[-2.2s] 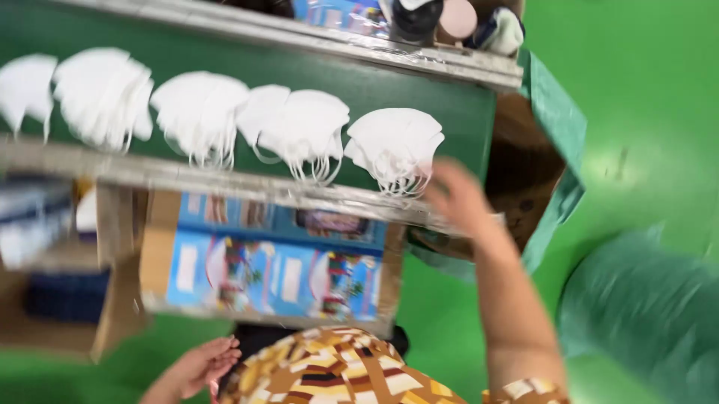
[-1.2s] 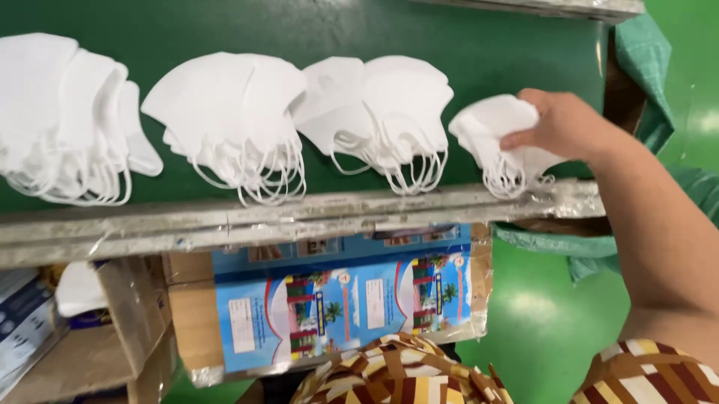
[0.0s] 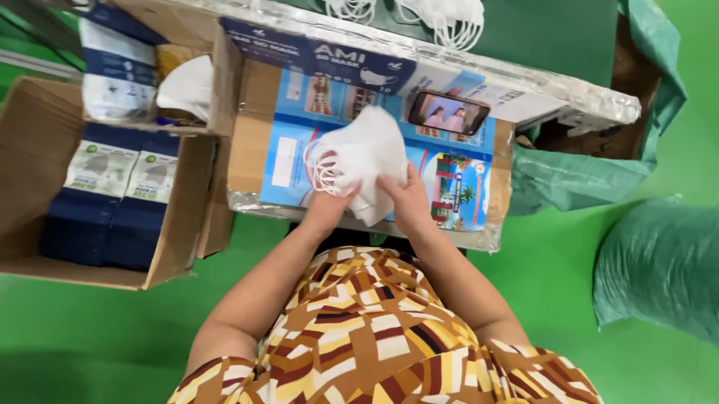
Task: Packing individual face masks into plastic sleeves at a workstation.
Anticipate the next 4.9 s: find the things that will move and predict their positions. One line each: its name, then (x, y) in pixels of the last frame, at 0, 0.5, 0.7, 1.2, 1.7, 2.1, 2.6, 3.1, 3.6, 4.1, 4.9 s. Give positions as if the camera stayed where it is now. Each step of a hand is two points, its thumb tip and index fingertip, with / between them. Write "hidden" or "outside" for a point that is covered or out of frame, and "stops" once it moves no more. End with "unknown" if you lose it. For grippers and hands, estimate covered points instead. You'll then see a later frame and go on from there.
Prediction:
stack of white face masks: (362, 160) (380, 184) (394, 176) (359, 154) (353, 155) (343, 151) (323, 193) (384, 176) (493, 204) (354, 191) (339, 200)
bundle of navy and white plastic sleeves: (143, 202) (143, 202) (143, 202) (143, 202) (111, 147) outside (270, 148) (388, 130) (387, 139) (374, 126) (377, 139)
left hand: (350, 186)/(338, 164) (369, 198)/(374, 148) (348, 195)/(347, 152) (122, 180)/(102, 178) (129, 168)/(120, 176) (26, 216)/(26, 211) (300, 149)/(313, 138) (345, 167)/(348, 153) (353, 165)/(349, 154) (358, 151)/(345, 147) (345, 160)/(340, 152)
right hand: (383, 190)/(394, 165) (377, 199)/(387, 175) (389, 187)/(388, 181) (373, 162)/(371, 151) (368, 162)/(365, 152) (361, 154)/(356, 148) (337, 191)/(331, 182) (396, 178)/(393, 166) (498, 205)/(470, 198) (361, 190)/(358, 170) (349, 200)/(345, 187)

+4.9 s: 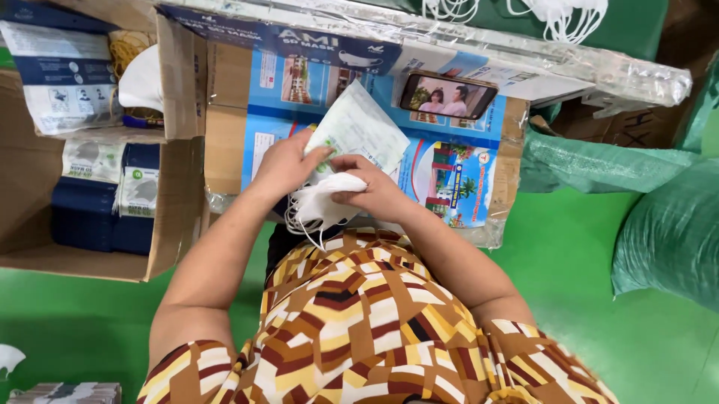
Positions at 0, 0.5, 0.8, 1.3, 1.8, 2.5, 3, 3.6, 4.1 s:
stack of white face masks: (327, 200) (579, 167) (520, 185) (396, 155) (348, 160) (373, 180) hidden hidden hidden
stack of white face masks: (565, 13) (565, 13) (565, 13) (565, 13) (565, 13) (565, 13) (565, 13) (565, 13) outside
bundle of navy and white plastic sleeves: (354, 140) (321, 125) (272, 109) (269, 110) (275, 101) stops
navy and white plastic mask sleeve: hidden hidden hidden hidden hidden (345, 209) (364, 196) (622, 82) hidden
left hand: (329, 155)/(324, 143) (295, 147)/(301, 136) (254, 128)/(253, 118) (303, 141)/(300, 123) (331, 147)/(325, 144) (356, 161)/(352, 162) (372, 171)/(373, 162) (489, 48)/outside outside
right hand: (338, 200)/(333, 184) (568, 173)/(571, 147) (531, 195)/(539, 188) (413, 165)/(410, 153) (362, 170)/(365, 151) (375, 203)/(369, 189) (385, 188)/(390, 164) (603, 132)/(587, 111) (513, 168)/(504, 156)

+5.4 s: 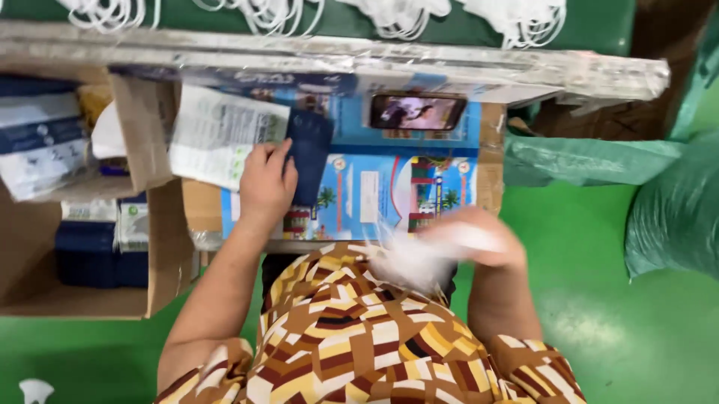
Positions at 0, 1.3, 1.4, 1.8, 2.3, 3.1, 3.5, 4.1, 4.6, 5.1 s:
stack of white face masks: (433, 252) (353, 198) (356, 208) hidden hidden hidden hidden hidden hidden hidden
stack of white face masks: (517, 16) (517, 16) (517, 16) (517, 16) (517, 16) (517, 16) (517, 16) (517, 16) (517, 16) outside
navy and white plastic mask sleeve: (247, 140) (333, 225) (330, 237) (341, 215) (330, 232) (289, 218) (371, 219) (411, 210) (683, 14) hidden
left hand: (301, 170)/(301, 145) (333, 199)/(325, 184) (329, 196)/(322, 192) (331, 191)/(326, 188) (328, 233)/(325, 224) (279, 216)/(276, 210) (363, 213)/(363, 202) (416, 191)/(414, 183) (535, 25)/outside outside
right hand: (440, 240)/(414, 218) (353, 219)/(351, 210) (354, 220)/(352, 208) (389, 191)/(389, 176) (410, 155)/(417, 153) (296, 221)/(285, 204) (375, 212)/(372, 199) (431, 198)/(432, 192) (701, 31)/(677, 22) (679, 59)/(682, 38)

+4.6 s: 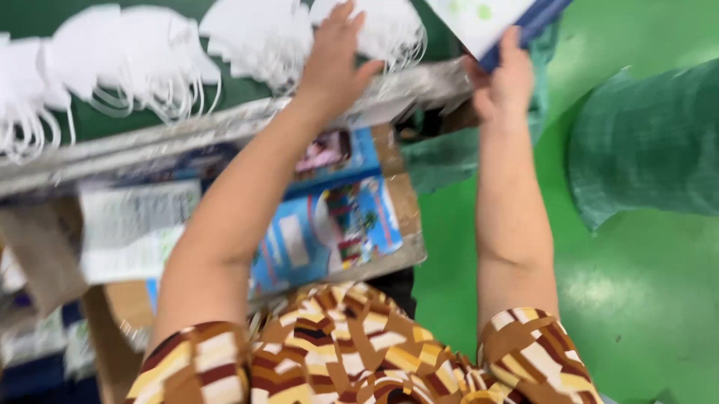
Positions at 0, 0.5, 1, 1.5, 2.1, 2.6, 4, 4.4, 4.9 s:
stack of white face masks: (380, 28) outside (231, 186) (222, 206) (273, 270) (273, 263) (282, 247) hidden hidden
navy and white plastic mask sleeve: hidden hidden hidden hidden hidden hidden (248, 266) (278, 294) (258, 281)
left hand: (377, 67)/(358, 15) outside (233, 210)/(229, 190) (232, 237)/(234, 214) (263, 286)/(230, 233) (254, 275)/(241, 241) (248, 255)/(240, 247) (271, 261)/(265, 261) (247, 268)/(241, 261)
right hand: (512, 33)/(494, 29) (503, 60)/(502, 41) (471, 11)/outside (237, 243)/(229, 204) (285, 270)/(279, 230) (301, 265)/(286, 252) (280, 266)/(273, 257) (281, 294)/(268, 282) (281, 278)/(268, 267)

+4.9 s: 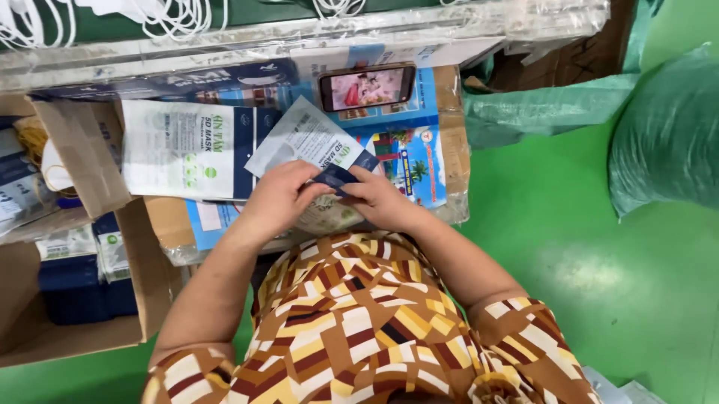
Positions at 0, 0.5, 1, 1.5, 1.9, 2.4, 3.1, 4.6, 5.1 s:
stack of white face masks: outside outside outside outside outside (444, 41) (324, 173) (338, 173) (369, 182)
navy and white plastic mask sleeve: (331, 205) (344, 208) (345, 207) outside hidden hidden hidden hidden hidden
navy and white plastic mask sleeve: (309, 144) (309, 144) (309, 144) (310, 153) (191, 133) (199, 145) (199, 145) (199, 145) (196, 154)
left hand: (328, 188)/(323, 180) (339, 192)/(339, 181) (338, 191)/(334, 183) (267, 154)/(254, 127) (164, 153)/(143, 145) (227, 166)/(212, 149) (326, 194)/(316, 168) (326, 195)/(338, 150) (249, 152)/(243, 142)
right hand: (349, 209)/(339, 196) (352, 195)/(350, 186) (353, 186)/(348, 175) outside outside unknown

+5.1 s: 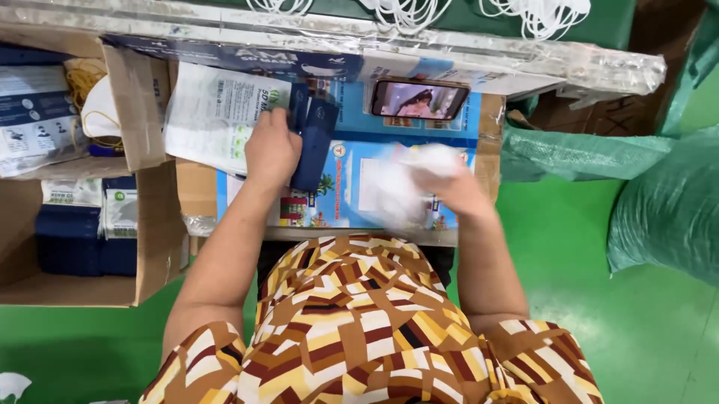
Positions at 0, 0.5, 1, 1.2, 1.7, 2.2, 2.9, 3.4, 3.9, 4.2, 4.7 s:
stack of white face masks: (410, 182) (367, 165) (375, 166) hidden hidden hidden hidden hidden hidden hidden hidden
stack of white face masks: (539, 13) (539, 13) (539, 13) (539, 13) (539, 13) (539, 13) outside (404, 123) (376, 183) (465, 266) (339, 188)
navy and white plastic mask sleeve: (242, 121) (318, 130) (343, 201) (344, 199) (378, 191) (704, 16) hidden hidden hidden hidden hidden
left hand: (291, 130)/(287, 118) (346, 160)/(338, 160) (352, 150)/(345, 143) (370, 162)/(365, 160) (389, 170)/(385, 162) (580, 34)/outside outside (405, 144)/(392, 73) (380, 195)/(396, 149) (291, 144)/(288, 121) (337, 163)/(333, 155)
right hand: (410, 178)/(402, 159) (365, 162)/(375, 150) (366, 183)/(361, 169) (364, 201)/(362, 193) (390, 174)/(391, 172) outside/(684, 25) outside (437, 141)/(449, 115) (366, 184)/(371, 154) (400, 189)/(396, 174) (355, 177)/(364, 145)

